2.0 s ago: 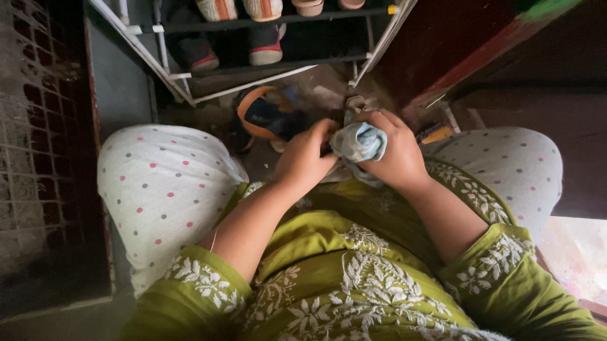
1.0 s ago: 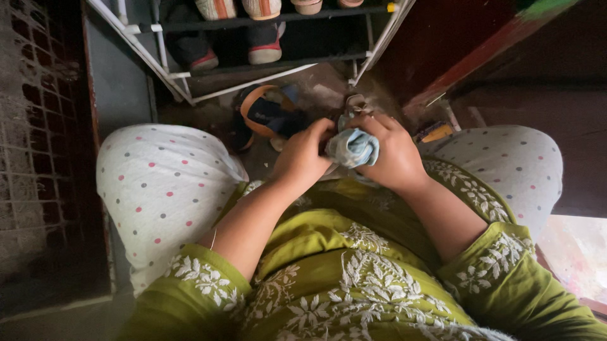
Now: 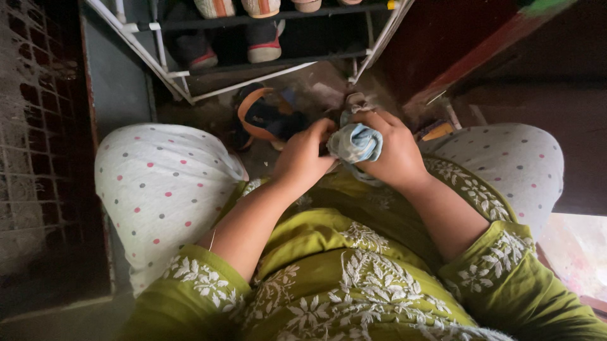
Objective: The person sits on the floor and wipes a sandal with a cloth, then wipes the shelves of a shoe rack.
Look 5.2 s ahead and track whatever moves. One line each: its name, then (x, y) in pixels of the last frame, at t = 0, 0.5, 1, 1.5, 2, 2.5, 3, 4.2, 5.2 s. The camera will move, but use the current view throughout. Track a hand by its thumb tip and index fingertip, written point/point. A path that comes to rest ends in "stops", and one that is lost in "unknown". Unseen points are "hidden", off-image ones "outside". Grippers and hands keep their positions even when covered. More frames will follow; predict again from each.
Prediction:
light blue checked cloth: (356, 145) (358, 143) (360, 140) (362, 138) (358, 143) (362, 138) stops
right hand: (351, 153)/(353, 119) (352, 150)/(356, 118) (353, 146)/(358, 115) (356, 144)/(362, 113) (352, 150)/(357, 118) (354, 143)/(363, 114) stops

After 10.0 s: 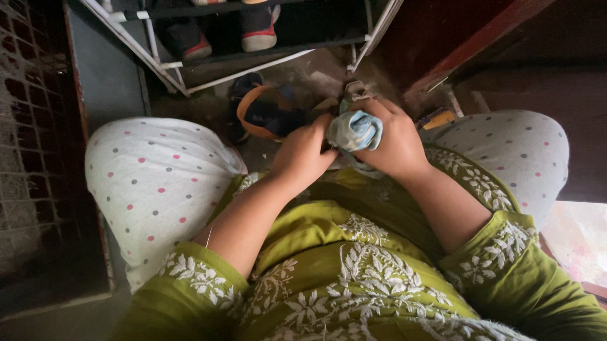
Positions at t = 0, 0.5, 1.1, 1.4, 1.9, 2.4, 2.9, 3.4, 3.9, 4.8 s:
light blue checked cloth: (355, 133) (363, 125) (353, 135) (358, 129) (358, 130) (361, 123) (352, 134) (358, 131) (361, 125) (420, 99)
navy sandal with orange straps: (296, 120) (295, 120) (296, 121) (295, 120) (295, 120) (296, 118) (295, 120) (295, 121) (295, 125) (318, 119)
left hand: (336, 151)/(330, 118) (340, 153)/(332, 126) (334, 150)/(332, 124) (339, 150)/(331, 119) (338, 152)/(331, 124) (340, 150)/(331, 122) (335, 149)/(331, 118) (337, 151)/(330, 122) (342, 154)/(333, 126) (336, 136)/(326, 119)
right hand: (348, 142)/(354, 109) (354, 129)/(365, 104) (347, 145)/(350, 112) (350, 137)/(357, 106) (348, 139)/(357, 106) (352, 130)/(363, 101) (350, 146)/(352, 110) (349, 137)/(357, 105) (354, 132)/(364, 103) (409, 87)/(419, 69)

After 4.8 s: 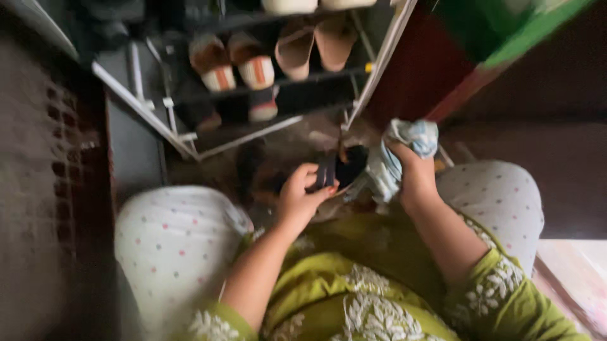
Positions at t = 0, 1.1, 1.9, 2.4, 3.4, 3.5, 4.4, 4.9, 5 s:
light blue checked cloth: (403, 152) (414, 96) (381, 90) (379, 96) (379, 107) (373, 109) (392, 102) (381, 121) (372, 125)
navy sandal with orange straps: (318, 174) (309, 66) (325, 76) (325, 69) (315, 90) (313, 91) (282, 87) (281, 118) (280, 126)
left hand: (335, 188)/(325, 174) (307, 77)/(306, 36) (340, 101)/(331, 75) (336, 96)/(328, 59) (330, 120)/(326, 102) (324, 116)/(323, 93) (314, 92)/(310, 69) (320, 150)/(322, 141) (333, 155)/(331, 145)
right hand: (392, 144)/(399, 127) (394, 82)/(403, 67) (361, 96)/(381, 60) (360, 104)/(375, 73) (361, 118)/(381, 83) (358, 128)/(376, 85) (371, 108)/(394, 78) (352, 137)/(379, 101) (352, 139)/(369, 101)

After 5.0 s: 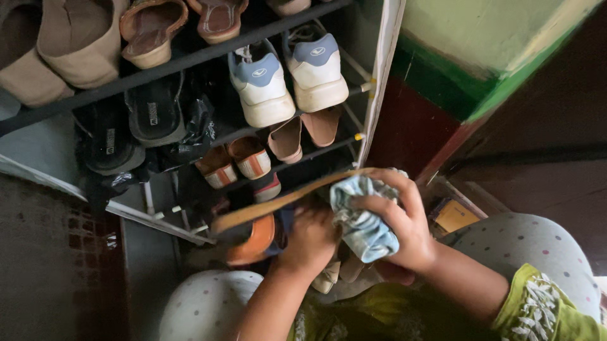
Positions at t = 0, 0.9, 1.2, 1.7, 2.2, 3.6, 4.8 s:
light blue checked cloth: (365, 216) (367, 219) (373, 186) (374, 192) (366, 203) (348, 220) (360, 208)
navy sandal with orange straps: (285, 208) (285, 223) (288, 214) (290, 212) (305, 201) (316, 216) (319, 204)
left hand: (339, 226)/(336, 217) (337, 215)/(340, 202) (332, 218)/(335, 216) (334, 212)/(337, 203) (349, 223)/(345, 220) (329, 216)/(332, 204) (322, 196)/(321, 216)
right hand: (350, 228)/(357, 198) (357, 227)/(362, 197) (370, 196)/(372, 164) (369, 202)/(374, 170) (366, 216)/(364, 181) (348, 233)/(343, 197) (358, 220)/(357, 185)

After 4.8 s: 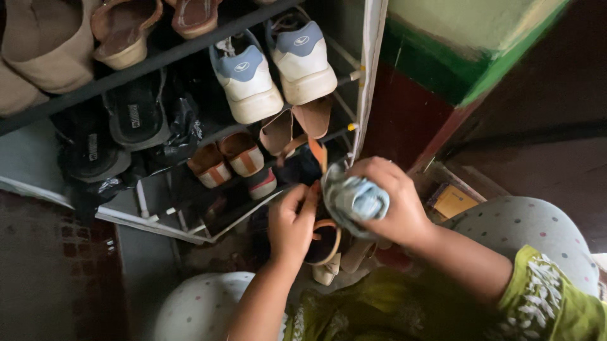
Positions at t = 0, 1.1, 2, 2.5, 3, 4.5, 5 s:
navy sandal with orange straps: (313, 197) (322, 193) (319, 196) (319, 202) stops
right hand: (352, 213)/(350, 176) (357, 211)/(350, 174) (348, 217)/(340, 179) (348, 215)/(342, 178) (352, 200)/(345, 168) (351, 200)/(351, 169) (349, 206)/(345, 170)

